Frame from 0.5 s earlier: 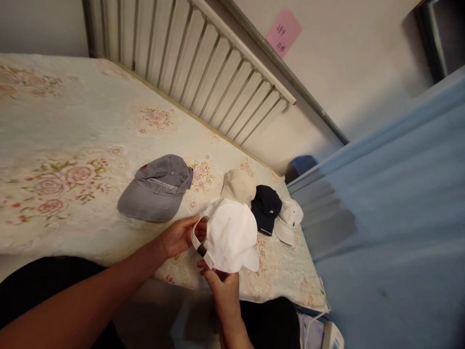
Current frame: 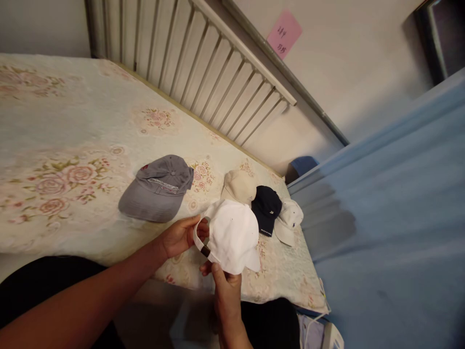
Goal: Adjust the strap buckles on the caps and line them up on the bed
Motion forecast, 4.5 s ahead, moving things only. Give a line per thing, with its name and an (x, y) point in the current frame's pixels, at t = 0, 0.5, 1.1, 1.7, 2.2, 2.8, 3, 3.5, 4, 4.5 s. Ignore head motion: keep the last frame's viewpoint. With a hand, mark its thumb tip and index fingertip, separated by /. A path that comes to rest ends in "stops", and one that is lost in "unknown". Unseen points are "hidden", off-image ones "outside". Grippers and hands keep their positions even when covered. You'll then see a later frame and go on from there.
left hand: (203, 216)/(207, 222) (203, 217)/(208, 223) (201, 214)/(209, 222) (207, 223)/(209, 220) (205, 220)/(207, 219) (205, 227)/(206, 225) stops

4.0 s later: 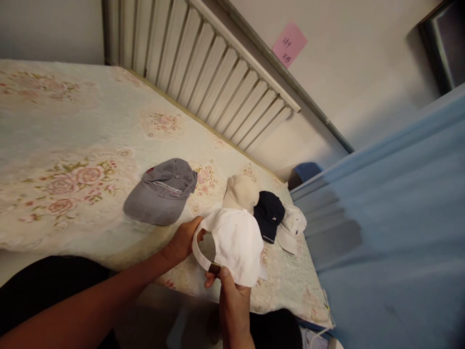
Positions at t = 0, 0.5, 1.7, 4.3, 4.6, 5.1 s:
left hand: (209, 230)/(208, 230) (208, 229)/(208, 229) (208, 229)/(208, 232) (207, 246)/(213, 241) (203, 236)/(207, 231) (203, 232)/(205, 230)
right hand: (222, 266)/(214, 267) (221, 266)/(216, 261) (220, 265)/(214, 261) (239, 235)/(243, 231) (228, 235)/(226, 224) (198, 258)/(203, 237)

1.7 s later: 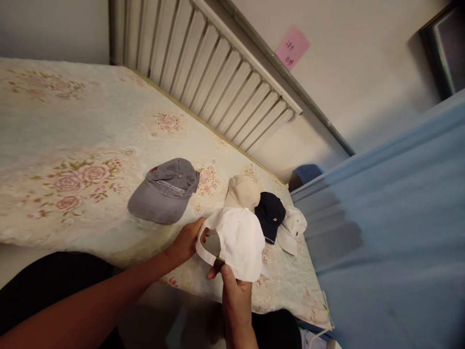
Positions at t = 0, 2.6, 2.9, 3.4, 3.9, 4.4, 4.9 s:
left hand: (210, 229)/(211, 231) (209, 245)/(215, 240) (205, 236)/(209, 230) (205, 231)/(207, 230) stops
right hand: (223, 264)/(217, 260) (242, 235)/(245, 231) (230, 234)/(228, 224) (200, 257)/(205, 236) (215, 252)/(224, 236) (212, 242)/(220, 227) (208, 249)/(215, 230)

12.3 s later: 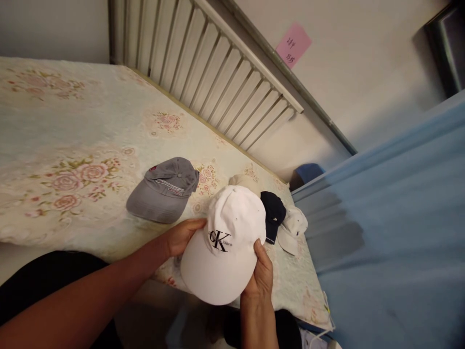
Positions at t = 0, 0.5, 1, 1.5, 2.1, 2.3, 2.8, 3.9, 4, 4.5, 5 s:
white cap with black CK logo: (227, 241) (214, 239) (213, 240) (213, 241) (210, 227) (211, 226) (209, 224) (211, 216) (213, 217) (215, 214) (218, 218)
left hand: (210, 223)/(220, 224) (200, 215)/(216, 233) (200, 213)/(217, 231) (201, 212)/(218, 229) (200, 208)/(215, 217) (199, 207)/(214, 214) (195, 202)/(210, 203) (194, 201)/(207, 197) (196, 203)/(209, 199) (197, 202)/(206, 194) (205, 216)/(214, 209)
right hand: (254, 237)/(247, 225) (237, 238)/(230, 231) (240, 238)/(230, 231) (239, 238)/(230, 231) (226, 246)/(216, 239) (222, 251)/(218, 243) (232, 248)/(223, 242) (228, 251)/(227, 241) (222, 253)/(224, 242) (227, 251)/(230, 242) (220, 245)/(218, 240)

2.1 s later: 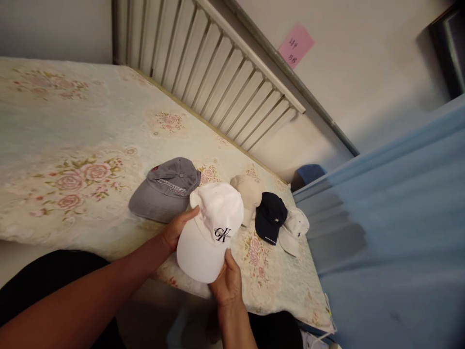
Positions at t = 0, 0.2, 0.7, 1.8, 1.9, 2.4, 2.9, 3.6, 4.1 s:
white cap with black CK logo: (212, 228) (213, 227) (211, 225) (213, 216) (215, 218) (217, 215) (220, 218) (226, 223) (230, 228)
left hand: (202, 209)/(217, 218) (201, 207)/(216, 215) (197, 202)/(212, 203) (197, 201)/(209, 197) (198, 203)/(211, 200) (199, 202)/(209, 195) (207, 216)/(216, 209) (205, 215)/(213, 208) (198, 206)/(214, 209)
right hand: (227, 247)/(218, 240) (223, 252)/(219, 244) (234, 249)/(225, 243) (230, 252)/(229, 242) (223, 254)/(225, 243) (229, 252)/(231, 243) (222, 246)/(220, 240) (234, 247)/(234, 240) (241, 246)/(241, 234)

